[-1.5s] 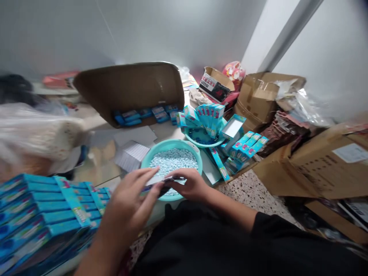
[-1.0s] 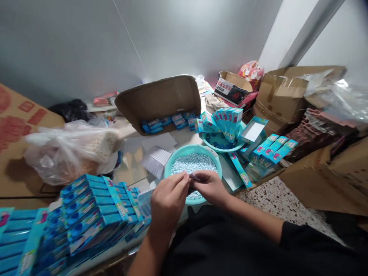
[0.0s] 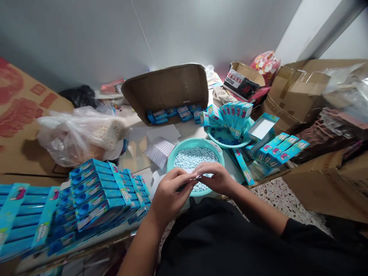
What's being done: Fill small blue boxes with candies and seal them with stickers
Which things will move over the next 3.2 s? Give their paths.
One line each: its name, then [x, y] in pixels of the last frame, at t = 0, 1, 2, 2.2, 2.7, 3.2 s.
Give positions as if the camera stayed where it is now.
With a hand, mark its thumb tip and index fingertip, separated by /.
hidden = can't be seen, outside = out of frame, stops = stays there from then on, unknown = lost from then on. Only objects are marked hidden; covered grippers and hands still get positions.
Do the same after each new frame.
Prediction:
holographic sticker sheet with white backing: [187, 176] [181, 175] [179, 176] [179, 177] [179, 174] [183, 176]
left hand: [194, 183]/[199, 176] [192, 186]/[192, 188] [189, 188]/[192, 188] [189, 190]/[192, 190] [189, 188]/[195, 183] [186, 188]/[193, 186]
right hand: [195, 179]/[194, 181] [194, 182]/[191, 186] [193, 184]/[189, 187] [193, 183]/[189, 187] [194, 182]/[192, 186] [192, 182]/[190, 183]

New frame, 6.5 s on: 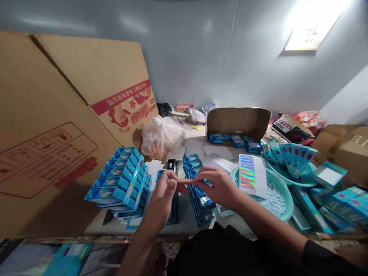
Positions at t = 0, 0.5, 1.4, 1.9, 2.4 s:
small holographic sticker: [183, 182] [202, 179] [199, 190] [202, 188] [197, 190]
left hand: [174, 178]/[177, 181] [204, 181]/[204, 184] [197, 192]/[192, 190] [198, 192]/[193, 190] [196, 189]/[189, 185]
right hand: [196, 182]/[192, 186] [204, 175]/[205, 176] [209, 180]/[207, 182] [205, 183]/[204, 181] [204, 184]/[197, 177]

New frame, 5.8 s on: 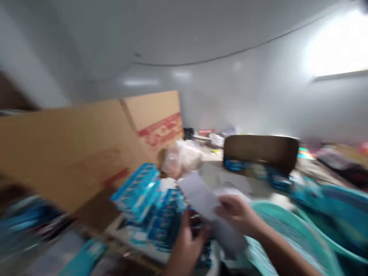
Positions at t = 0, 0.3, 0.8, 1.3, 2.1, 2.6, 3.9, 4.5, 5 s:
holographic sticker sheet with white backing: [210, 211] [206, 207] [187, 199] [186, 197] [202, 229] [166, 232] [194, 222] [197, 228] [201, 234]
left hand: [209, 222]/[197, 205] [206, 213]/[194, 200] [189, 199]/[188, 198] [182, 195]/[184, 186] [203, 217]/[207, 200] [199, 220]/[210, 212] [202, 224]/[207, 221] [198, 224]/[204, 220] [196, 226]/[204, 219]
right hand: [210, 212]/[214, 218] [212, 207]/[212, 210] [210, 203]/[210, 198] [216, 214]/[207, 207] [211, 221]/[209, 223] [207, 217]/[206, 222] [208, 221]/[200, 226] [209, 217]/[200, 219] [207, 219]/[201, 222]

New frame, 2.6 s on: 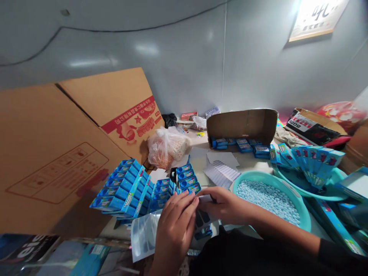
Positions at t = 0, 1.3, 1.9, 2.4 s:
holographic sticker sheet with white backing: [156, 232] [185, 212] [188, 217] [194, 223]
left hand: [189, 211]/[200, 200] [193, 215]/[198, 211] [189, 215]/[194, 211] [187, 218]/[194, 211]
right hand: [198, 206]/[197, 211] [199, 210]/[191, 217] [200, 206]/[191, 211] [198, 209]/[192, 213]

